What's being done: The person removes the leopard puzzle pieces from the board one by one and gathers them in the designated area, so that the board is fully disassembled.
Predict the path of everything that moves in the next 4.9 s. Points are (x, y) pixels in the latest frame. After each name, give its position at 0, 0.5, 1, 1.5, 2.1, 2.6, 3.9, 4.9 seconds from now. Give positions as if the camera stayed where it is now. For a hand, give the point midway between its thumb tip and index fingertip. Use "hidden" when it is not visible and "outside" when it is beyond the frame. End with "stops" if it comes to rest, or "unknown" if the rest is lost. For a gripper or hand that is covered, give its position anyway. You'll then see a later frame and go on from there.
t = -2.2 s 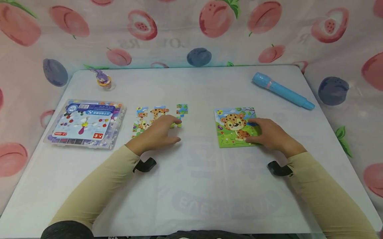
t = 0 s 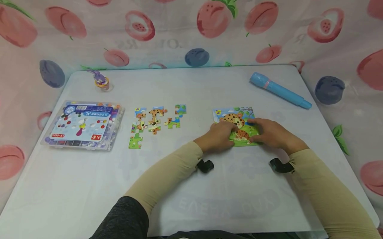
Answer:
puzzle piece with leopard body and grass: (238, 138) (239, 138) (240, 138) (236, 135) (211, 133) (189, 133) (156, 139) (155, 140)
left hand: (236, 136) (236, 135) (238, 135) (233, 132) (207, 132) (186, 133) (154, 139) (152, 140)

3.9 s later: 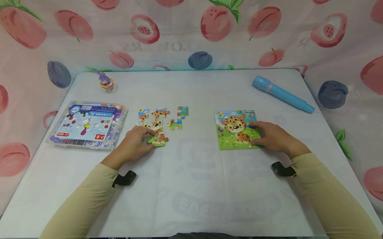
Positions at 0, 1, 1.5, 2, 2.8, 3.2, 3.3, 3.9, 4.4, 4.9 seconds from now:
left hand: (156, 140) (154, 140) (154, 141) (155, 139) (172, 128) (190, 130) (194, 131) (220, 133) (235, 133) (245, 135)

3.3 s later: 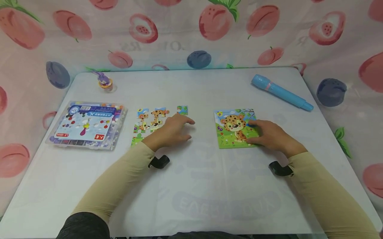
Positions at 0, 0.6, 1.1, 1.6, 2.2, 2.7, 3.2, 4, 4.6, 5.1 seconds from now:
green corner puzzle piece: (252, 141) (252, 141) (252, 141) (252, 141) (252, 141) (250, 139) (247, 137) (225, 132) (203, 134) (187, 136)
left hand: (193, 130) (219, 132) (234, 132) (245, 134) (247, 134) (247, 133) (244, 133) (222, 131) (200, 133) (184, 136)

